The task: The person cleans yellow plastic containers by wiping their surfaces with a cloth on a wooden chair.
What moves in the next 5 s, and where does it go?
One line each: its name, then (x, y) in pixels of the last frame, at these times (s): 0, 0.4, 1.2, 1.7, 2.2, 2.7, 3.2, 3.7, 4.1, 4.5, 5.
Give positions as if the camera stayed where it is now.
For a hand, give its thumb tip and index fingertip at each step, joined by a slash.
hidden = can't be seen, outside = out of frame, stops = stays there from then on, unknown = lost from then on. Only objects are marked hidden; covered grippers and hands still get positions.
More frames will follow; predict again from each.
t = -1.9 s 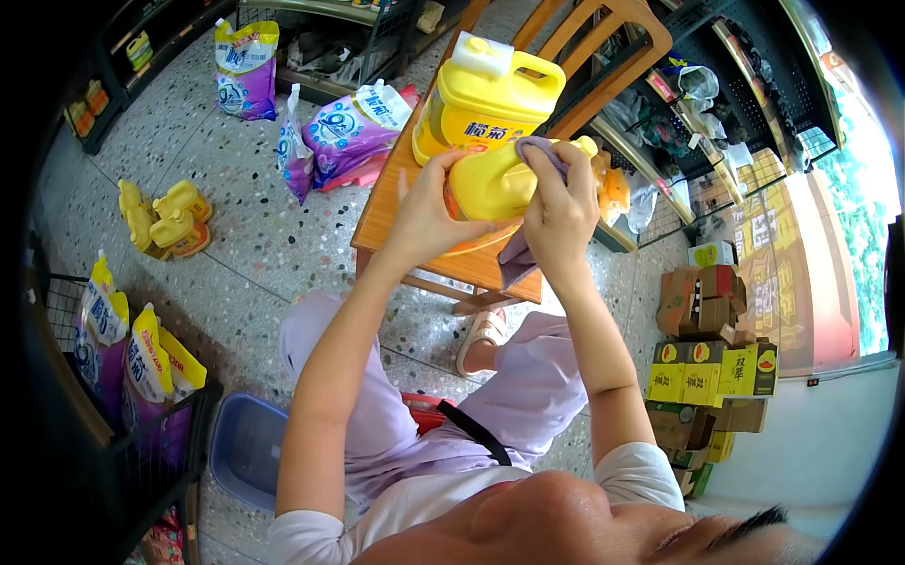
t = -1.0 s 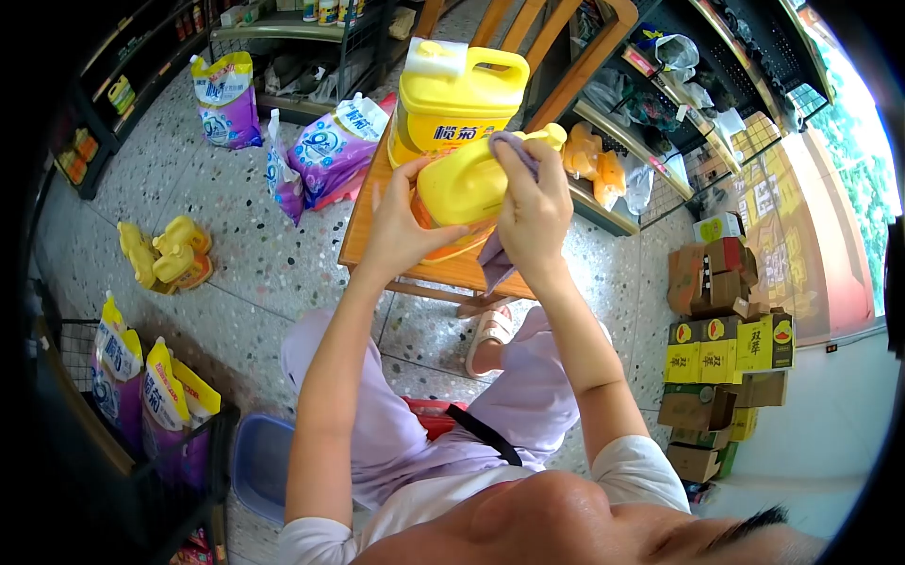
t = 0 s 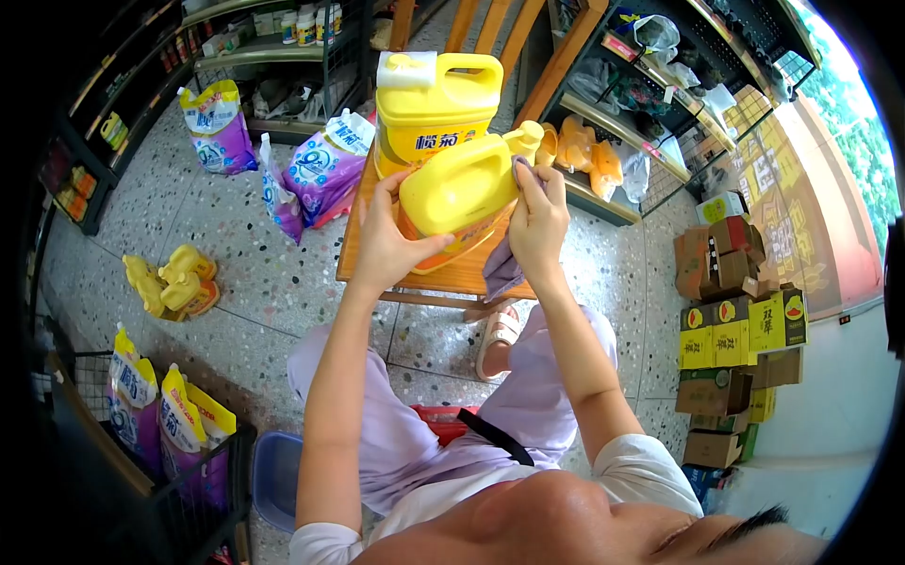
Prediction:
purple cleaning cloth: (509, 240) (504, 239) (520, 260) (535, 263) (523, 224) (519, 223) (515, 241) (519, 218) (508, 230) (487, 244) (475, 229)
right hand: (523, 189)/(519, 166) (524, 182)/(516, 157) (518, 177)/(513, 153) (537, 192)/(530, 169) (524, 203)/(524, 176) (531, 183)/(536, 153) (533, 184)/(527, 165) (524, 187)/(521, 155) (518, 195)/(516, 168) (498, 222)/(500, 192) (470, 252)/(464, 221)

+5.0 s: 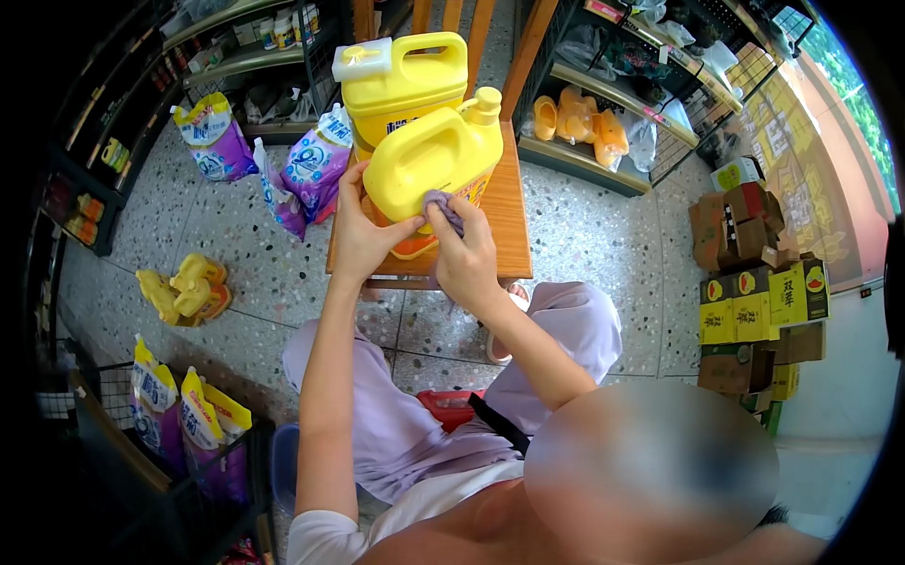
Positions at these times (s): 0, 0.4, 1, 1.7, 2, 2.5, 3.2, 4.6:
purple cleaning cloth: (444, 212) (468, 160) (458, 205) (429, 239) (461, 153) (444, 220) (455, 205) (421, 226)
right hand: (443, 236)/(430, 205) (466, 186)/(450, 152) (462, 184)/(444, 147) (431, 209)/(412, 177) (461, 175)/(445, 142) (440, 191)/(427, 152) (461, 172)/(441, 144) (426, 228)/(406, 199)

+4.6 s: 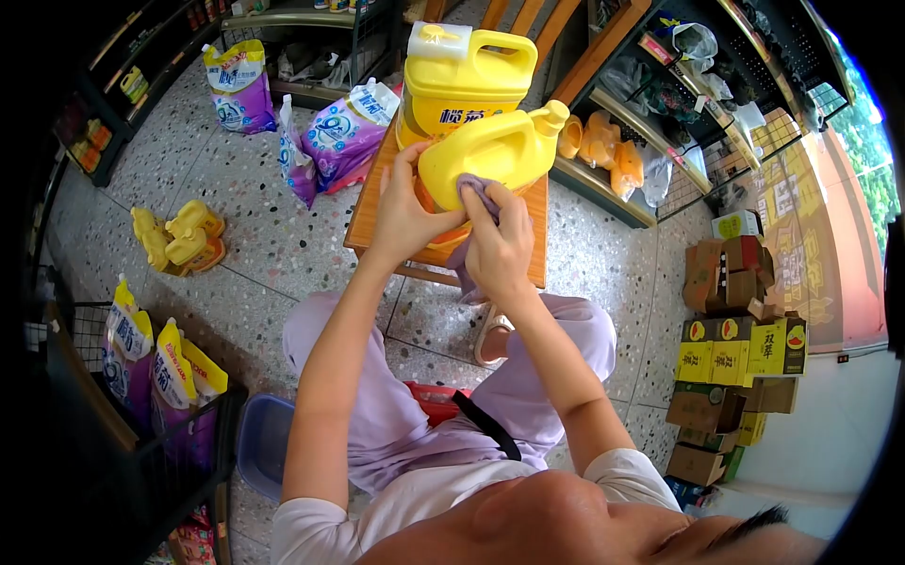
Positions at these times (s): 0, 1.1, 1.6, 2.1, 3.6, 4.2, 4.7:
purple cleaning cloth: (472, 219) (478, 228) (465, 185) (461, 167) (453, 234) (450, 224) (450, 221)
right hand: (474, 222)/(465, 190) (478, 233)/(465, 207) (465, 205)/(449, 172) (464, 194)/(446, 158) (442, 209)/(430, 174) (446, 202)/(435, 167) (447, 205)/(438, 167)

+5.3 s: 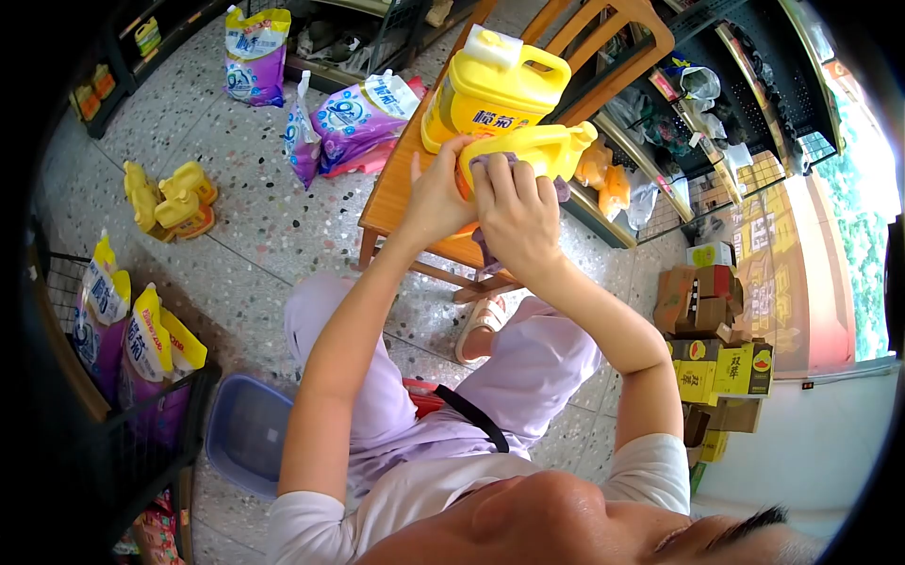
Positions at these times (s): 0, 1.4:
yellow detergent jug with orange label: (518, 161) (535, 177)
purple cleaning cloth: (496, 201) (534, 260)
left hand: (500, 198)/(470, 139) (517, 238)/(498, 179)
right hand: (490, 195)/(483, 165) (558, 230)/(573, 201)

